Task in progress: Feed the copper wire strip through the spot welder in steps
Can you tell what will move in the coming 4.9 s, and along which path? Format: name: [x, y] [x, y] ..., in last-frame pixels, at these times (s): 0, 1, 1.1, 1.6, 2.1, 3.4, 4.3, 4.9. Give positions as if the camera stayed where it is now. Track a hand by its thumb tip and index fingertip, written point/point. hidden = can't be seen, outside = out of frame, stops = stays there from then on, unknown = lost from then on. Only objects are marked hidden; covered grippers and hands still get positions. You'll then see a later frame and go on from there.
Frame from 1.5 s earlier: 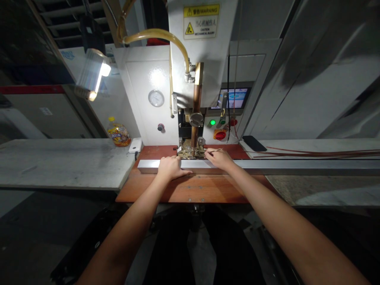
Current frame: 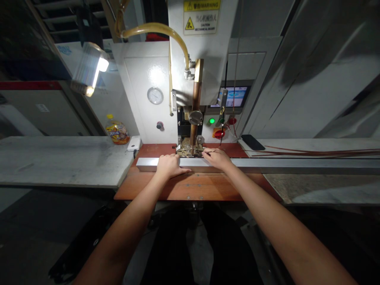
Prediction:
thin black pick tool: [207, 154] [208, 154] [208, 154] [208, 154] [208, 154] [211, 160] [213, 160] [216, 159]
left hand: [192, 171]/[177, 162] [191, 171]/[178, 162] [191, 171]/[178, 162] [184, 172]/[175, 160] [185, 172]/[174, 162] [183, 175]/[174, 165] [186, 174]/[177, 165] [189, 174]/[180, 164]
right hand: [204, 153]/[203, 156] [204, 153]/[203, 156] [204, 153]/[203, 156] [204, 153]/[203, 156] [204, 153]/[203, 156] [206, 157]/[206, 162] [209, 157]/[210, 162] [212, 157]/[213, 162]

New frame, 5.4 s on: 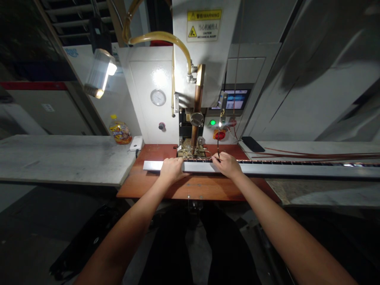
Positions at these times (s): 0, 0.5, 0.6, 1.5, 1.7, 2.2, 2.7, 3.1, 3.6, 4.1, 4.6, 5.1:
thin black pick tool: [217, 160] [218, 159] [218, 159] [220, 159] [220, 159] [219, 156] [218, 156] [218, 156] [218, 156] [217, 155] [219, 153] [211, 152]
right hand: [213, 157]/[214, 162] [214, 157]/[215, 162] [214, 157]/[215, 162] [215, 157]/[216, 162] [215, 157]/[216, 161] [215, 156]/[215, 160] [215, 155]/[214, 160] [214, 155]/[214, 159] [214, 155]/[213, 159] [213, 155]/[212, 158] [214, 152]/[212, 156] [207, 152]/[206, 157]

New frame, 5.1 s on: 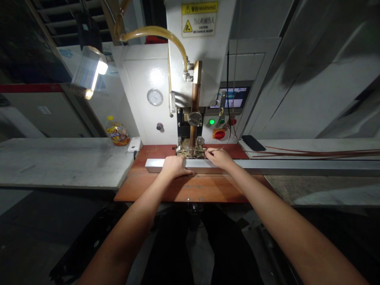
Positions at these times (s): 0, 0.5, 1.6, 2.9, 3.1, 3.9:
left hand: [195, 173]/[182, 163] [194, 173]/[182, 163] [189, 173]/[174, 163] stops

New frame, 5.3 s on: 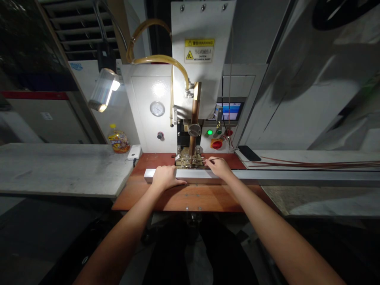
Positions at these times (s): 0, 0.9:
right hand: [206, 160]/[205, 166] [203, 166]/[212, 173]

